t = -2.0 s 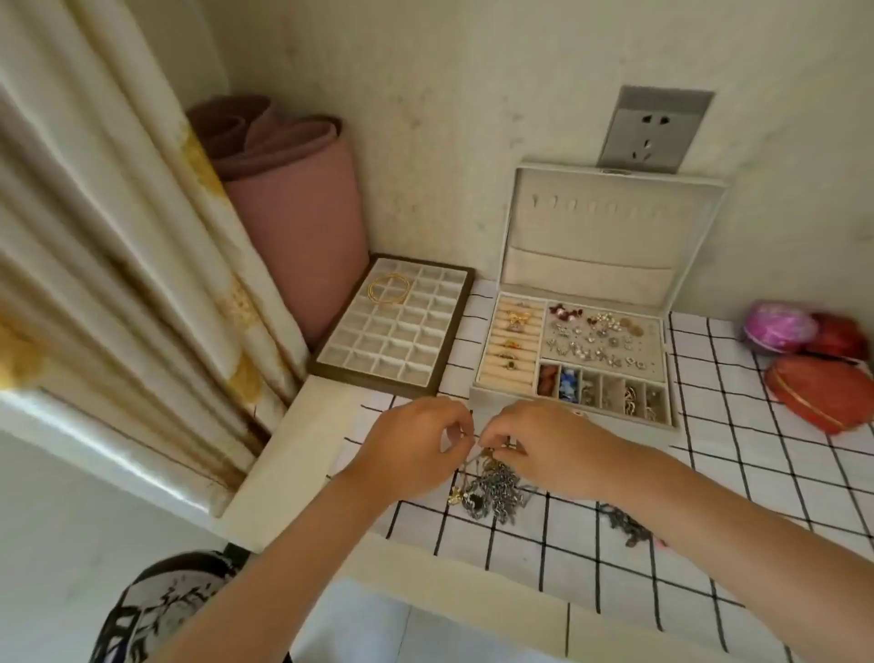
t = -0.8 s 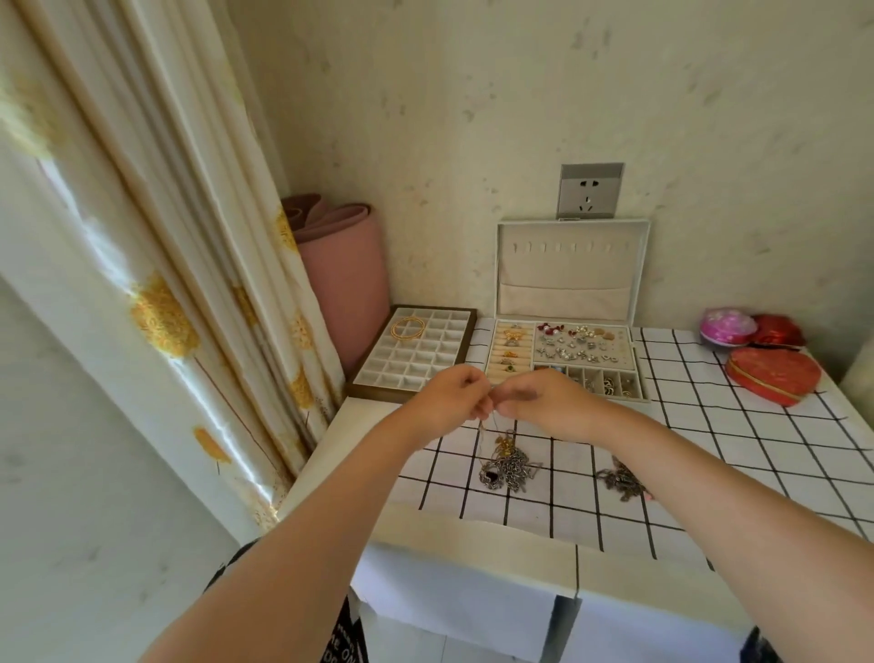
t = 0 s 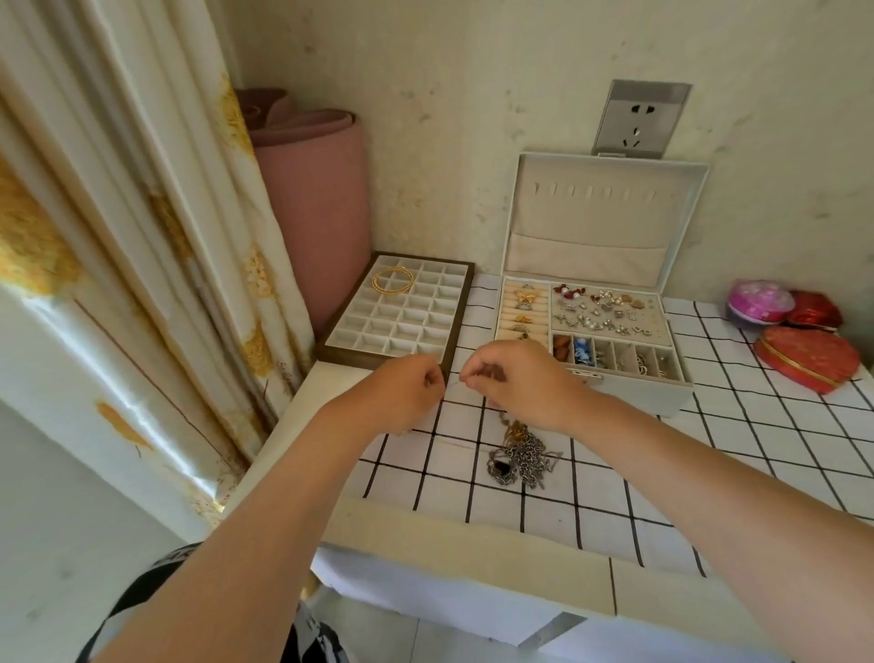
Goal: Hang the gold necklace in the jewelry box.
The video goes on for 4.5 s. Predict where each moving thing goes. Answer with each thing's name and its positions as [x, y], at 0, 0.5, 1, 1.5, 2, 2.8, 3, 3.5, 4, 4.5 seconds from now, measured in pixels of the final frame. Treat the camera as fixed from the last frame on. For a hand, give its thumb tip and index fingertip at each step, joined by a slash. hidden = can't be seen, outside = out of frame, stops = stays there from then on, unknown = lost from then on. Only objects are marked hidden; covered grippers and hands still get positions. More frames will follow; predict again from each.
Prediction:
gold pendant necklace: [516, 431] [516, 430] [515, 429] [516, 430] [517, 431] [516, 418] [524, 416] [513, 372] [557, 390] [584, 210]
left hand: [443, 381]/[443, 390] [484, 429]/[489, 424] [496, 417]/[506, 415] [480, 420]/[478, 410] [509, 413]/[514, 417] [489, 400]/[495, 409] [493, 370]/[501, 388] [497, 340]/[507, 356] [476, 290]/[486, 309] [592, 172]/[585, 206]
right hand: [467, 380]/[459, 380] [510, 443]/[504, 434] [514, 417]/[505, 413] [492, 413]/[477, 403] [516, 416]/[513, 420] [511, 419]/[506, 417] [505, 398]/[503, 404] [530, 335]/[545, 356] [539, 317]/[552, 360] [598, 195]/[578, 210]

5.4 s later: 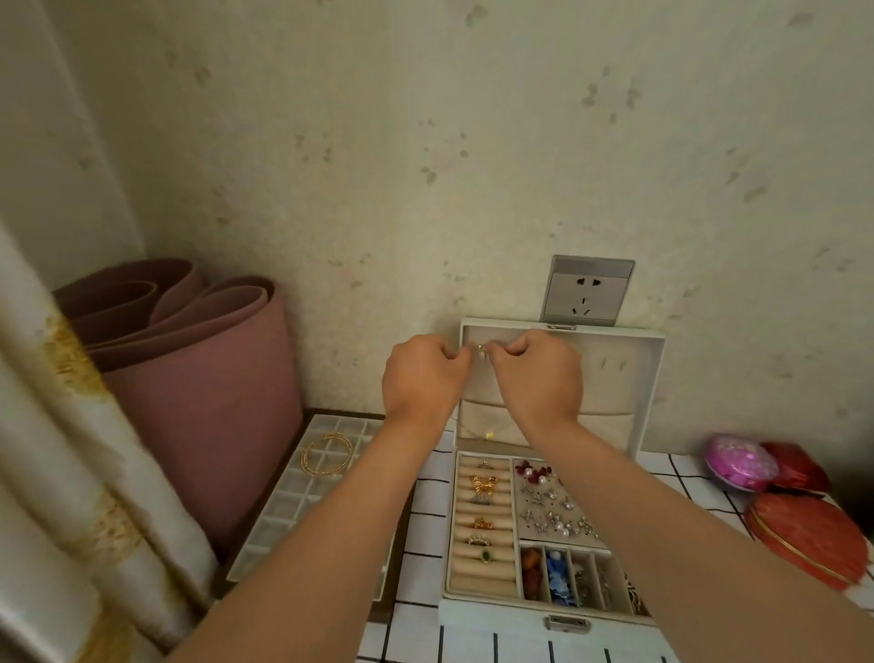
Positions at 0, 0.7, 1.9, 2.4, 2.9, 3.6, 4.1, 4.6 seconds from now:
left hand: [468, 344]/[449, 377] [473, 408]/[495, 405] [485, 401]/[493, 413] [465, 444]/[481, 399] [467, 434]/[481, 407] [431, 477]/[441, 452] outside outside/[334, 661]
right hand: [495, 340]/[502, 367] [471, 392]/[461, 404] [471, 433]/[474, 451] [502, 361]/[496, 378] [491, 407]/[478, 407] [465, 444]/[447, 432] [375, 660]/outside outside

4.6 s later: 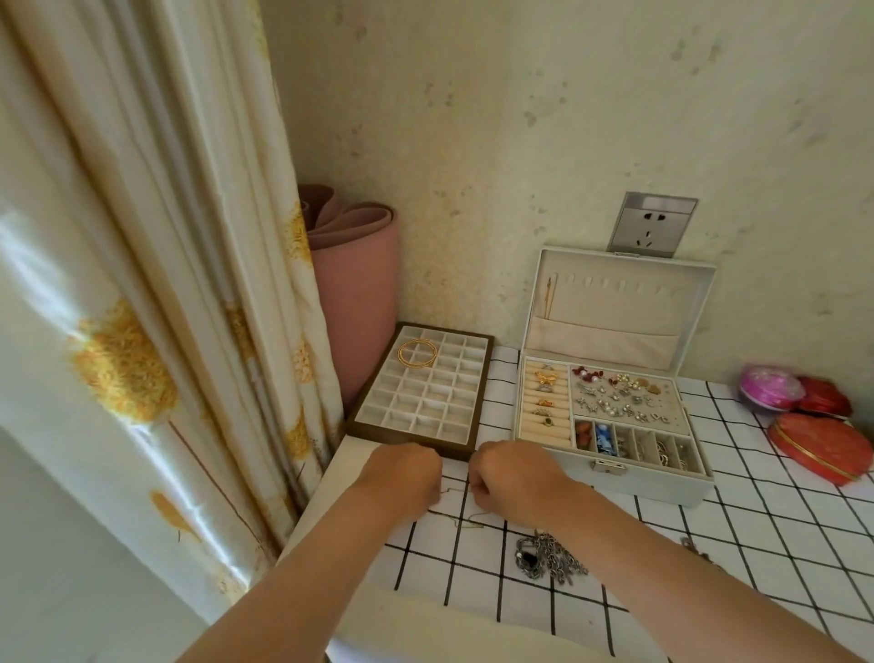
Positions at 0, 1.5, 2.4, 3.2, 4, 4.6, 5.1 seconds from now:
gold necklace with small charm: [459, 509] [575, 324] [572, 285] [574, 298] [579, 295] [574, 293] [568, 295]
left hand: [435, 480]/[431, 480] [572, 314]/[578, 318] [556, 275]/[550, 298] [569, 325]/[575, 337] [586, 320]/[592, 327] [549, 341]/[562, 320] [556, 340]/[557, 322]
right hand: [478, 481]/[481, 485] [607, 272]/[604, 295] [586, 261]/[582, 276] [563, 307]/[550, 322] [584, 340]/[566, 334] [577, 289]/[578, 308] [577, 321]/[559, 323]

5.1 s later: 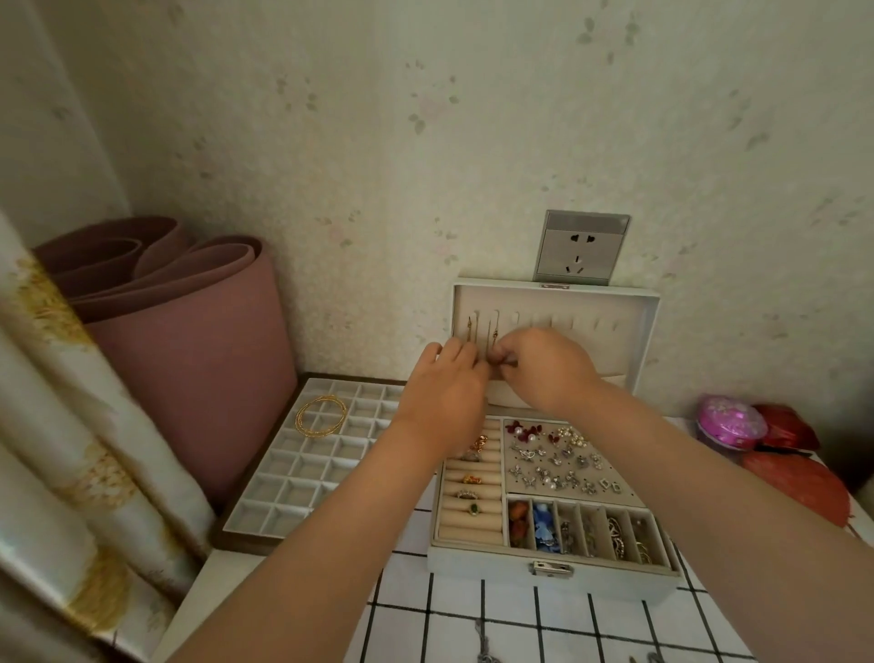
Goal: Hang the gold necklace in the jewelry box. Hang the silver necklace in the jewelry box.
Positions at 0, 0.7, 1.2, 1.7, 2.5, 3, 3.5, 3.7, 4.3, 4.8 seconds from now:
silver chain necklace with black heart: [485, 647] [485, 647] [475, 646] [478, 637] outside outside outside outside stops
left hand: [482, 394]/[483, 369] [506, 490]/[502, 497] outside outside [491, 602]/[491, 614] outside outside outside [442, 646]/[443, 646] [495, 660]/[508, 623]
right hand: [507, 367]/[486, 370] [515, 499]/[494, 494] outside outside [508, 595]/[508, 610] [562, 658]/outside outside outside outside [515, 650]/outside

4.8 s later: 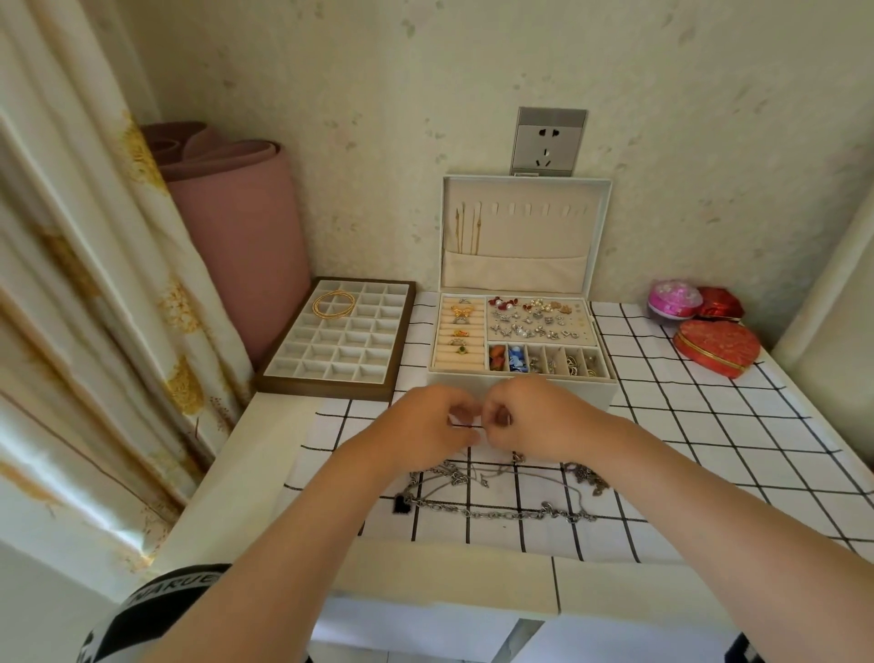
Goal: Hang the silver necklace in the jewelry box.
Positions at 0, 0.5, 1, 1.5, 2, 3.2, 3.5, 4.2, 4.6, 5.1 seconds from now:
thin silver necklace: [478, 451] [479, 445] [475, 399] [492, 407] [504, 267] [491, 223] [490, 226] [492, 206] [489, 219] [487, 221]
left hand: [477, 435]/[487, 417] [455, 371]/[460, 389] [441, 352]/[444, 364] [474, 349]/[478, 366] [494, 252]/[484, 268] [476, 211]/[471, 238] [482, 218]/[491, 235] [503, 254]/[512, 251] [498, 242]/[505, 242] [478, 252]/[482, 237]
right hand: [491, 430]/[488, 438] [487, 366]/[483, 379] [503, 348]/[494, 362] [475, 367]/[455, 340] [501, 248]/[496, 266] [506, 210]/[514, 222] [487, 239]/[476, 252] [500, 209]/[487, 227] [479, 269]/[481, 280] [497, 223]/[494, 232]

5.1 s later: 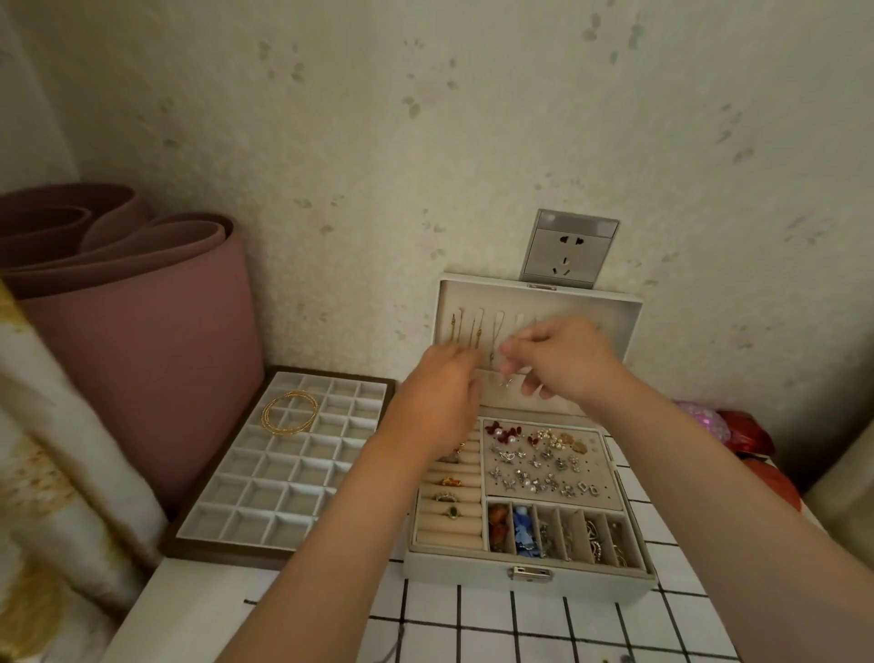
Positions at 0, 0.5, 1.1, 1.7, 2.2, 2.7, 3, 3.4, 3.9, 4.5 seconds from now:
silver chain necklace with black heart: [396, 645] [396, 645] [396, 645] [396, 645] outside outside [433, 613] [412, 566] [386, 614] [351, 635]
left hand: [479, 375]/[484, 352] [474, 400]/[482, 374] [498, 421]/[500, 375] outside outside outside outside [333, 622]/[334, 651] outside [382, 561]/[361, 632]
right hand: [505, 343]/[501, 354] [497, 364]/[490, 375] [512, 401]/[493, 383] outside outside outside outside [532, 623]/[550, 653] [504, 606]/[503, 662] [499, 641]/outside

